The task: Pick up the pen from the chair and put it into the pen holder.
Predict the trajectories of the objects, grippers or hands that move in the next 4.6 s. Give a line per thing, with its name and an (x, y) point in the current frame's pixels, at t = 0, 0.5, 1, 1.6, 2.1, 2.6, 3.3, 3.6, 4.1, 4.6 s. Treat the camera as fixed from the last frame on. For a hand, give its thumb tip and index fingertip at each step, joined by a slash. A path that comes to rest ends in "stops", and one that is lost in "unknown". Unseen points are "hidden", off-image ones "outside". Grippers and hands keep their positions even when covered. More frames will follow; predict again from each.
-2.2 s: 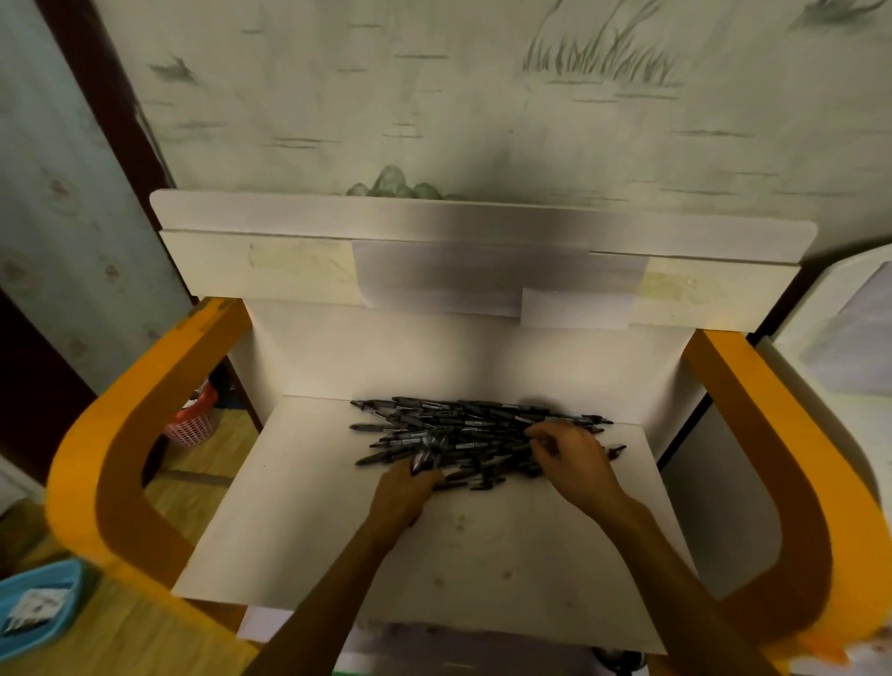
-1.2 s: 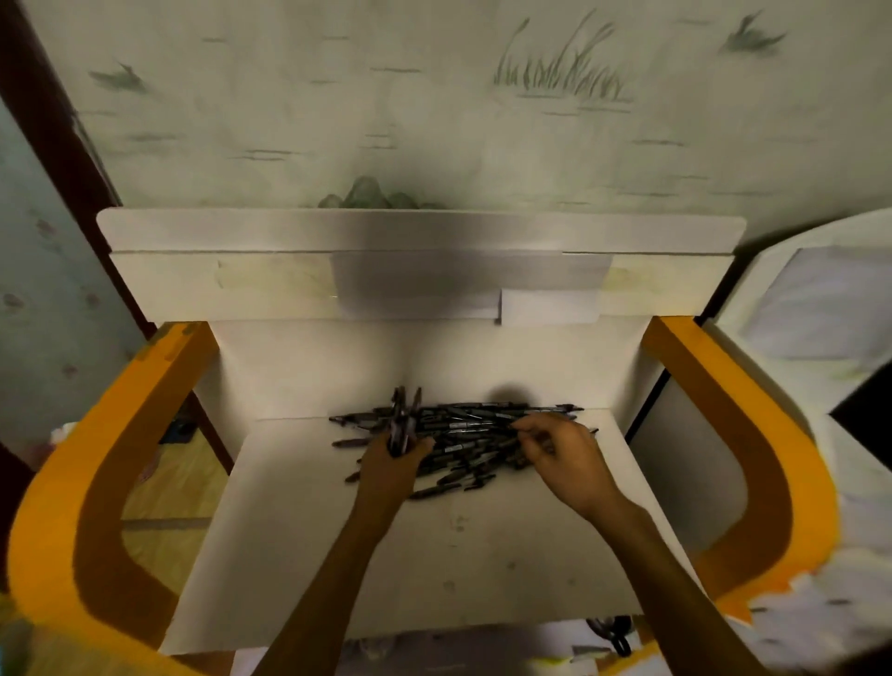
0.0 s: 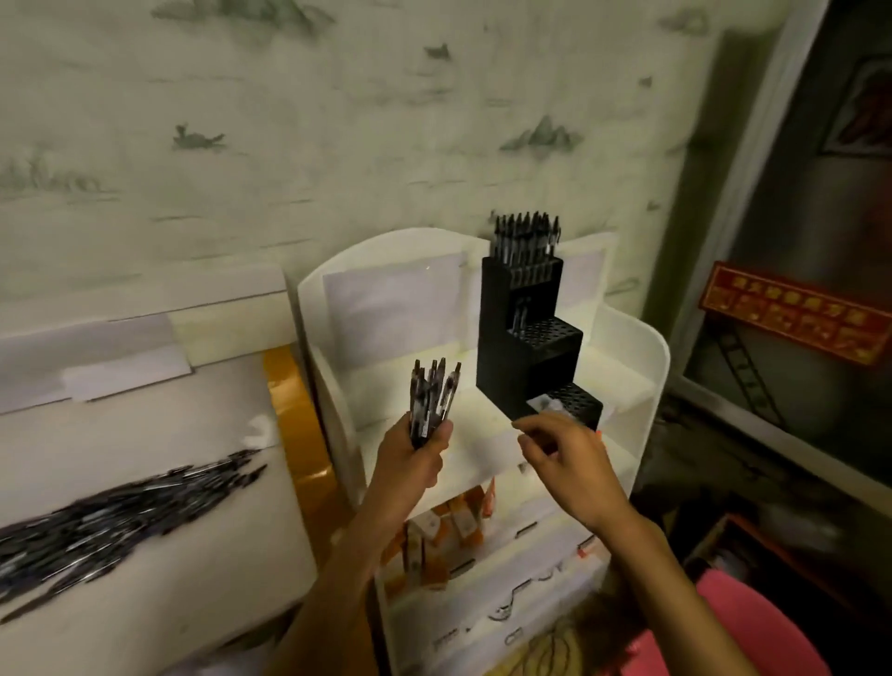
bunch of black pens: (431, 404) (522, 350) (523, 321) (528, 302) (507, 306) (496, 307) (501, 306) (500, 307) (505, 307) (497, 304)
black pen: hidden hidden hidden (548, 291) (554, 290) (543, 298) (536, 319) (538, 321) hidden hidden
black pen: hidden hidden hidden hidden hidden (506, 293) (511, 292) (515, 296) (523, 301) (525, 312)
left hand: (449, 421)/(446, 428) (535, 360)/(532, 361) (534, 333)/(537, 337) (543, 308)/(540, 305) (519, 306)/(514, 311) (508, 309)/(508, 314) (513, 307)/(512, 311) (515, 310)/(518, 318) (522, 306)/(521, 315) (511, 303)/(514, 310)
right hand: (520, 438)/(510, 426) (582, 380)/(570, 372) (569, 326)/(560, 321) (545, 288)/(547, 291) (557, 269)/(556, 271) (541, 282)/(537, 283) (533, 303)/(531, 309) (535, 304)/(537, 311) (533, 304)/(526, 295) (537, 305)/(530, 299)

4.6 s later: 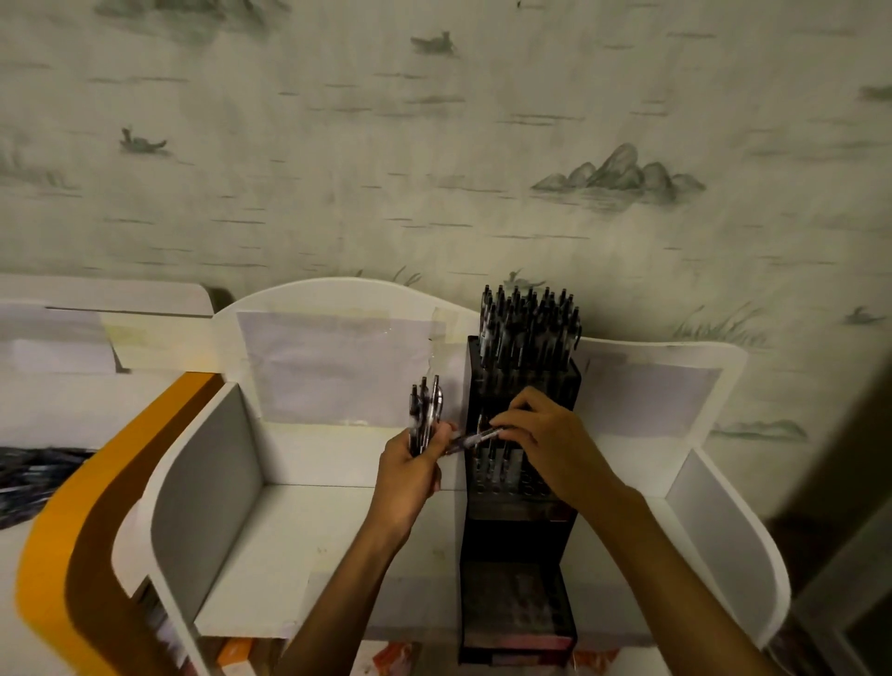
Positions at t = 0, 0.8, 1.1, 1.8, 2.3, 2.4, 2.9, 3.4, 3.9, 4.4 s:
bunch of black pens: (425, 415) (424, 421) (431, 428) (444, 427) (470, 431) (473, 433) (453, 431) (449, 423) (455, 424) (472, 436)
black pen: (477, 439) (532, 428) (526, 438) (523, 457) hidden hidden hidden hidden hidden hidden
black pen: hidden hidden hidden hidden hidden (480, 430) (519, 423) (550, 423) (545, 442) hidden
left hand: (443, 423)/(454, 432) (439, 428)/(441, 440) (444, 436)/(449, 450) (459, 434)/(464, 441) (489, 442)/(492, 455) (491, 442)/(494, 458) (464, 432)/(466, 464) (447, 433)/(457, 449) (457, 432)/(460, 453) (470, 444)/(472, 465)
right hand: (501, 436)/(494, 422) (530, 422)/(535, 414) (525, 431)/(529, 423) (523, 449)/(530, 454) (491, 423)/(487, 419) (489, 424)/(485, 421) (555, 393)/(547, 393) (560, 397)/(559, 389) (544, 424)/(545, 423) (529, 428)/(532, 438)

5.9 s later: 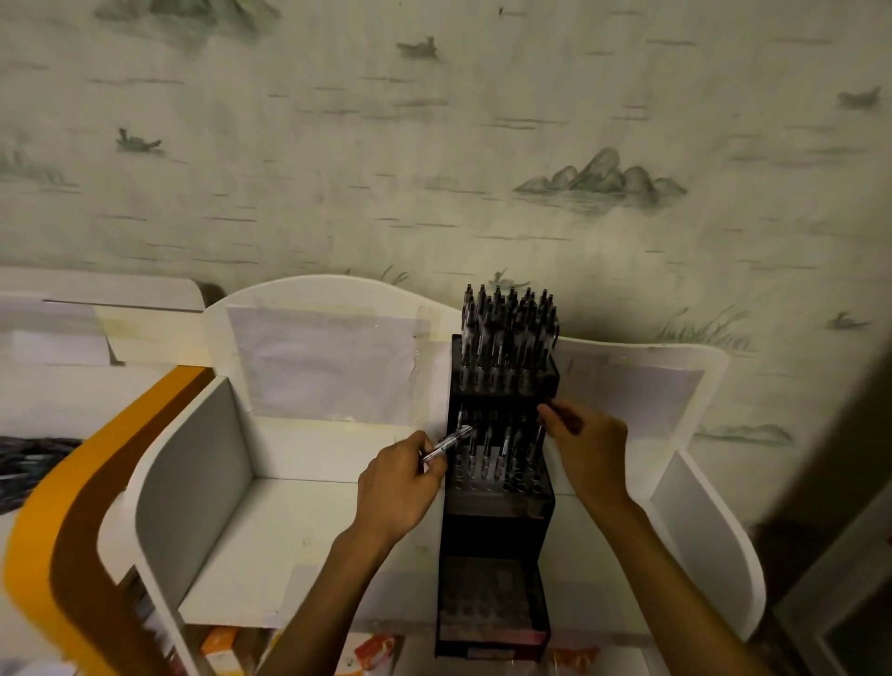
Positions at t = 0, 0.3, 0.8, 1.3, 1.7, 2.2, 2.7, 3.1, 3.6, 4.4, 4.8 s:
black pen: (446, 445) (444, 445) (451, 437) (466, 422) (473, 420) (472, 426) (462, 445) hidden hidden hidden hidden
left hand: (440, 448)/(435, 463) (438, 446)/(432, 463) (450, 439)/(441, 454) (440, 441)/(429, 452) (418, 427)/(419, 404) (415, 430)/(416, 406) (410, 433)/(409, 409) (381, 444)/(374, 415) (154, 519)/(164, 470) outside outside
right hand: (542, 411)/(544, 403) (535, 426)/(542, 447) (475, 423)/(470, 424) (502, 391)/(497, 395) (485, 392)/(483, 390) (482, 397)/(481, 398) (461, 428)/(462, 435) (423, 456)/(425, 430) (212, 503)/(227, 449) outside outside

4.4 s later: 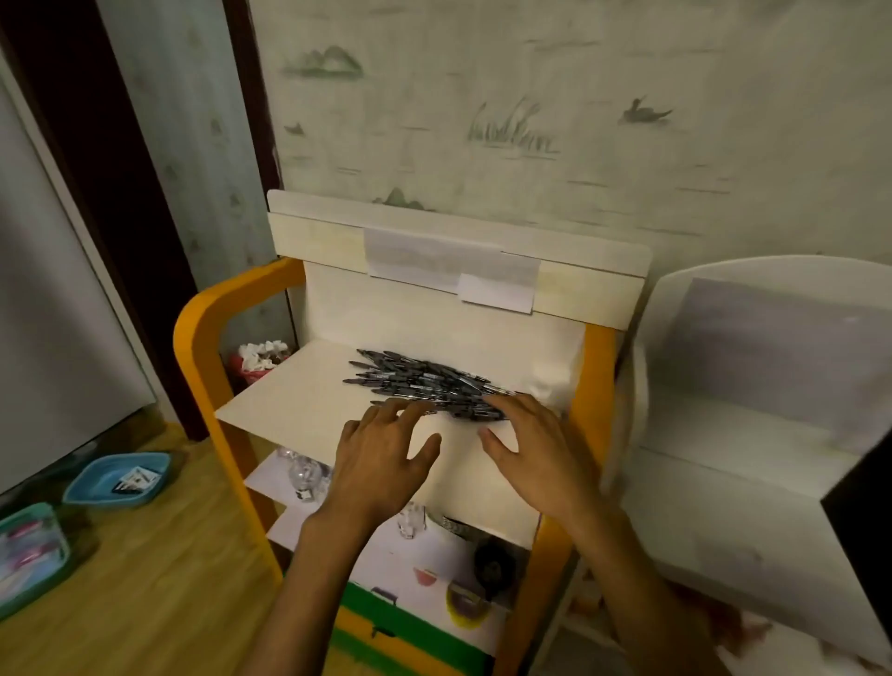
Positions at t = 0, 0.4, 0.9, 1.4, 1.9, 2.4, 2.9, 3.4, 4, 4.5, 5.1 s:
bunch of black pens: hidden hidden hidden hidden hidden hidden hidden (391, 377) (369, 356) (385, 362) (397, 372)
left hand: (437, 431)/(430, 400) (386, 401)/(385, 380) (366, 382)/(368, 368) (387, 383)/(393, 375) (403, 407)/(409, 394) (405, 403)/(413, 392) (386, 409)/(399, 393) (389, 392)/(384, 388) (378, 351)/(383, 358) (386, 367)/(383, 363) (400, 376)/(405, 367)
right hand: (481, 425)/(486, 390) (433, 415)/(442, 391) (421, 392)/(433, 377) (429, 387)/(443, 373) (433, 392)/(446, 380) (445, 403)/(456, 389) (450, 406)/(463, 392) (441, 397)/(453, 382) (435, 389)/(446, 374) stops

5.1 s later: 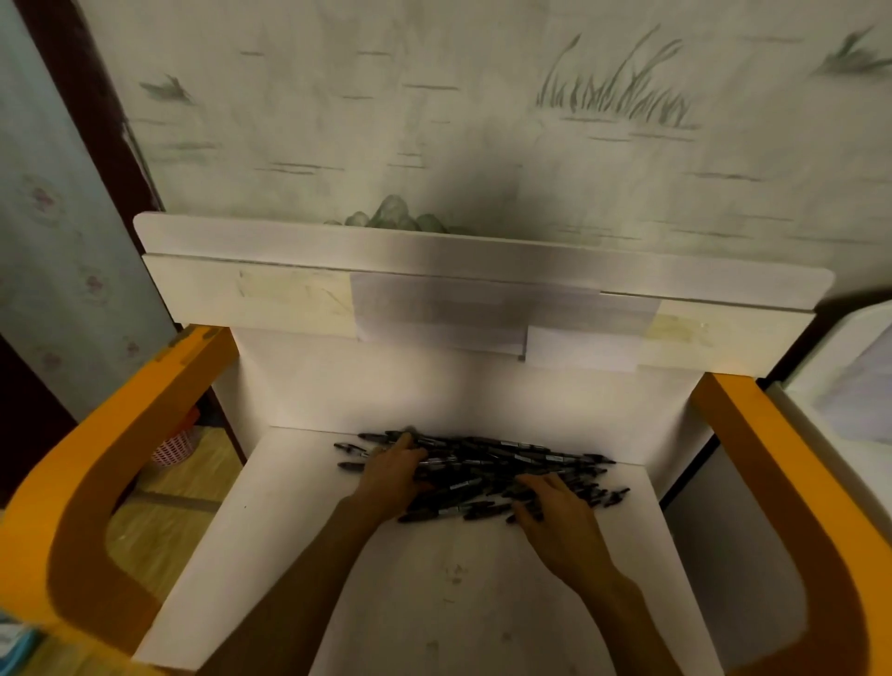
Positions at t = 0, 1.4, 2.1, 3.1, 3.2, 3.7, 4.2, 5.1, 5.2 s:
bunch of black pens: (422, 467) (409, 409) (377, 499) (440, 502) (432, 481) (394, 497) (396, 483) (804, 513) outside
left hand: (432, 476)/(430, 455) (404, 435)/(402, 427) (407, 495)/(400, 519) (452, 538)/(442, 504) (441, 507)/(428, 488) (427, 501)/(409, 516) (419, 497)/(410, 490) (836, 558)/(812, 600) outside
right hand: (515, 500)/(516, 472) (522, 497)/(523, 472) (510, 509)/(509, 484) (525, 490)/(525, 466) (522, 488)/(521, 465) (499, 490)/(499, 468) (503, 499)/(504, 475) outside outside

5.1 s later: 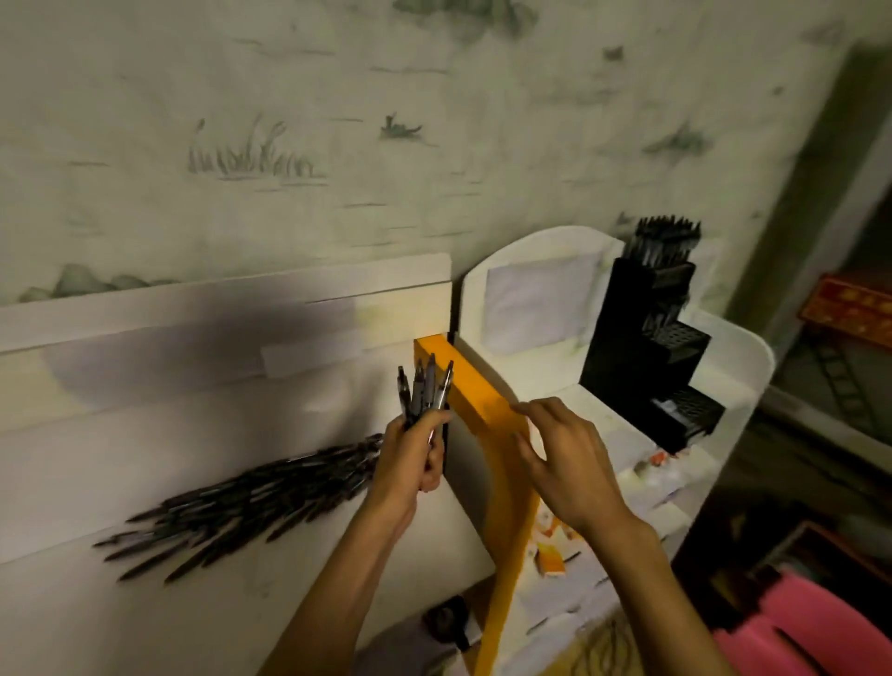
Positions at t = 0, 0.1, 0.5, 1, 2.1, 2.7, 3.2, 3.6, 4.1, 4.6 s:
bunch of black pens: (424, 396) (472, 398) (645, 393) (670, 350) (671, 309) (656, 312) (640, 315) (648, 311) (658, 305) (666, 304)
black pen: hidden hidden (678, 404) (704, 352) (697, 301) (692, 300) (681, 307) (669, 321) hidden hidden
black pen: hidden hidden hidden hidden hidden hidden (647, 306) (657, 300) (673, 298) (685, 301)
left hand: (447, 414)/(437, 442) (488, 418)/(485, 449) (679, 419)/(675, 432) (702, 365)/(696, 368) (692, 313)/(689, 311) (673, 310)/(667, 320) (653, 317)/(652, 330) (661, 315)/(661, 315) (676, 307)/(668, 307) (682, 301)/(673, 306)
right hand: (512, 431)/(511, 407) (563, 441)/(560, 416) (737, 445)/(726, 421) (750, 388)/(740, 368) (702, 303)/(694, 302) (702, 279)/(698, 282) (681, 290)/(677, 290) (668, 312)/(663, 313) (686, 292)/(682, 296) (692, 286)/(684, 290)

